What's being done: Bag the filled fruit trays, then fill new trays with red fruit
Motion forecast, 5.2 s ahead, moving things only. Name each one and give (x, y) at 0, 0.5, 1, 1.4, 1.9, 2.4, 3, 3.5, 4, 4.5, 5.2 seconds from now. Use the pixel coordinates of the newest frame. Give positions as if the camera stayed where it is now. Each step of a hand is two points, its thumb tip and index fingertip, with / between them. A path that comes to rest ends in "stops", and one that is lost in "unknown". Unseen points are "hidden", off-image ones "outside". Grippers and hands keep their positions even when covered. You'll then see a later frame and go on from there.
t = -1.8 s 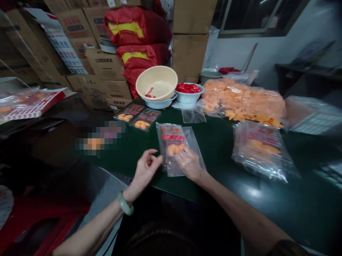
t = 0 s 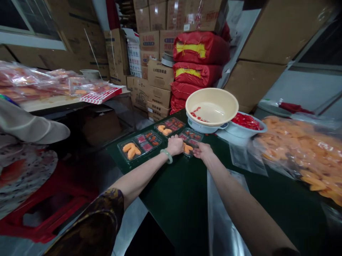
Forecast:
clear tray of orange and red fruit: (189, 142) (216, 160) hidden hidden outside outside outside outside (220, 202) (212, 181) outside
clear plastic bag: (227, 213) (227, 213) (229, 204) (230, 204) (235, 212) (237, 214) (236, 215) (233, 207) (218, 193) (212, 188) outside
left hand: (185, 146)/(182, 143) (198, 161)/(197, 159) outside (244, 247)/(232, 249) outside (231, 250)/(225, 252) outside (214, 244)/(224, 253) (203, 217)/(204, 221) (201, 223)/(203, 231) outside
right hand: (195, 141)/(194, 143) (223, 160)/(225, 154) unknown

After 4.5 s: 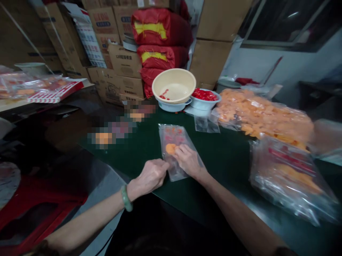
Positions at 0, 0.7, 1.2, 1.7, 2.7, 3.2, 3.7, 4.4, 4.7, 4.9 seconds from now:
clear tray of orange and red fruit: (175, 144) (288, 157) hidden hidden (286, 164) stops
clear tray of orange and red fruit: (112, 132) (112, 132) (112, 132) (117, 134) (177, 154) (177, 154) (177, 154) (177, 154) (180, 156) (184, 155)
clear plastic bag: (177, 149) (287, 162) hidden hidden (286, 168) stops
clear plastic bag: hidden (181, 152) (181, 152) (178, 152) (219, 167) (220, 170) (185, 131) (150, 129) (151, 142) (153, 142)
thin stack of clear plastic bags: hidden (182, 153) (182, 153) (180, 152) (222, 167) (225, 167) (226, 157) (227, 148) stops
left hand: (163, 168)/(166, 173) (282, 177)/(285, 176) (138, 137)/(138, 133) (119, 135)/(116, 128) (219, 197)/(218, 194) (235, 194)/(212, 183) (178, 113)/(170, 120) (161, 136)/(158, 140) (169, 148)/(168, 152) (169, 151)/(167, 155)
right hand: (174, 153)/(175, 155) (315, 166)/(302, 166) unknown

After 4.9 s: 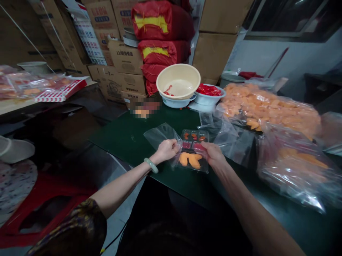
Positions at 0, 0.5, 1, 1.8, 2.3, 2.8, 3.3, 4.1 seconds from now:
clear tray of orange and red fruit: (193, 150) (229, 219) (236, 249) outside (250, 255) (236, 240) (229, 233) (224, 226)
clear plastic bag: (162, 138) (183, 141) (199, 150) (216, 172) (219, 171) (214, 170) (218, 171) (217, 174)
left hand: (178, 146)/(176, 151) (194, 158)/(191, 160) (203, 176)/(203, 168) (212, 173)/(203, 172) (208, 176)/(214, 177) (206, 177)/(217, 178) (210, 177)/(220, 182) (195, 169)/(198, 173)
right hand: (201, 143)/(204, 144) (231, 187)/(226, 180) (230, 209)/(223, 199) (236, 221)/(226, 208) (244, 217)/(232, 196) (238, 208)/(228, 182) (237, 204)/(230, 179) (237, 203)/(232, 184)

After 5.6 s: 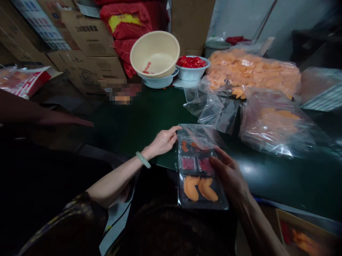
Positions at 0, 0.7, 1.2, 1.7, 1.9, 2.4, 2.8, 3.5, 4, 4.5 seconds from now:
clear tray of orange and red fruit: (200, 171) (189, 165) (188, 165) (186, 166) (185, 162) (183, 155) (179, 148) (175, 130) (176, 122) (179, 116)
clear plastic bag: (198, 139) (186, 140) (186, 139) (183, 139) (182, 136) (180, 135) (177, 133) (174, 117) (176, 111) (180, 112)
left hand: (175, 137)/(182, 129) (170, 157)/(179, 149) (169, 155)/(181, 148) (171, 157)/(179, 147) (178, 146)/(188, 142) (171, 116)/(171, 117) (173, 158)/(173, 145) (169, 150)/(167, 139) (172, 140)/(164, 132) (178, 132)/(172, 127)
right hand: (210, 158)/(213, 146) (200, 151)/(201, 146) (193, 188)/(190, 159) (190, 196)/(189, 159) (189, 188)/(187, 159) (187, 182)/(186, 162) (181, 173)/(185, 155) (174, 154)/(173, 136) (178, 138)/(180, 136) (188, 130)/(188, 125)

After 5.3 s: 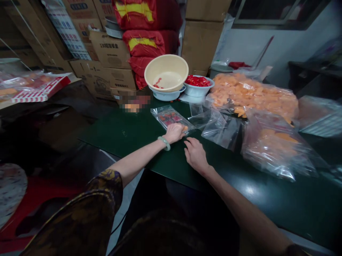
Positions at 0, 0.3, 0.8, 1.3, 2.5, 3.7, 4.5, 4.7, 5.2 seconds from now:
clear tray of orange and red fruit: (173, 121) (172, 121) (181, 120) (175, 130) (261, 132) (275, 140) stops
clear tray of orange and red fruit: (136, 104) (136, 104) (136, 104) (136, 104) (136, 104) (158, 122) (213, 178) (224, 191) (225, 190)
clear plastic bag: (171, 119) (171, 120) (181, 119) (175, 129) (262, 135) (275, 142) stops
left hand: (184, 134)/(182, 132) (179, 136)/(176, 135) (172, 126)/(171, 123) (171, 144)/(170, 149) (295, 136)/(290, 141) (157, 119)/(155, 115) (191, 139)/(194, 138) (196, 129)/(200, 129) (193, 137)/(192, 136)
right hand: (187, 148)/(184, 144) (178, 146)/(181, 136) (178, 146)/(179, 138) (176, 141)/(177, 139) (300, 139)/(299, 143) (164, 123)/(168, 122) (220, 166)/(223, 165) (233, 175)/(230, 174) (232, 176)/(226, 173)

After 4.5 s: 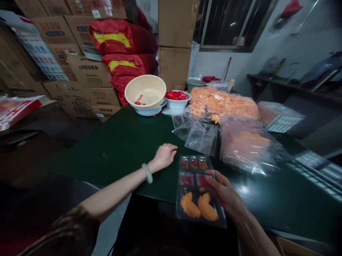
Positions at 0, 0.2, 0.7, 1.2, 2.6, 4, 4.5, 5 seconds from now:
clear tray of orange and red fruit: (198, 191) (209, 201) (210, 198) (186, 202) (221, 225) (198, 211) (203, 229) (204, 220)
clear plastic bag: (185, 130) (187, 129) (181, 132) (164, 144) (168, 146) (163, 147) (168, 156) (164, 158)
left hand: (174, 152)/(178, 150) (180, 141)/(184, 140) (177, 150)/(177, 149) (166, 152)/(170, 156) (164, 170)/(170, 168) (169, 165)/(168, 171) (175, 173)/(170, 178) (175, 178)/(173, 179)
right hand: (203, 176)/(206, 174) (215, 184)/(213, 183) (215, 184)/(210, 182) (187, 177)/(183, 174) (211, 195)/(200, 187) (195, 184)/(189, 176) (196, 197)/(188, 188) (201, 191)/(201, 164)

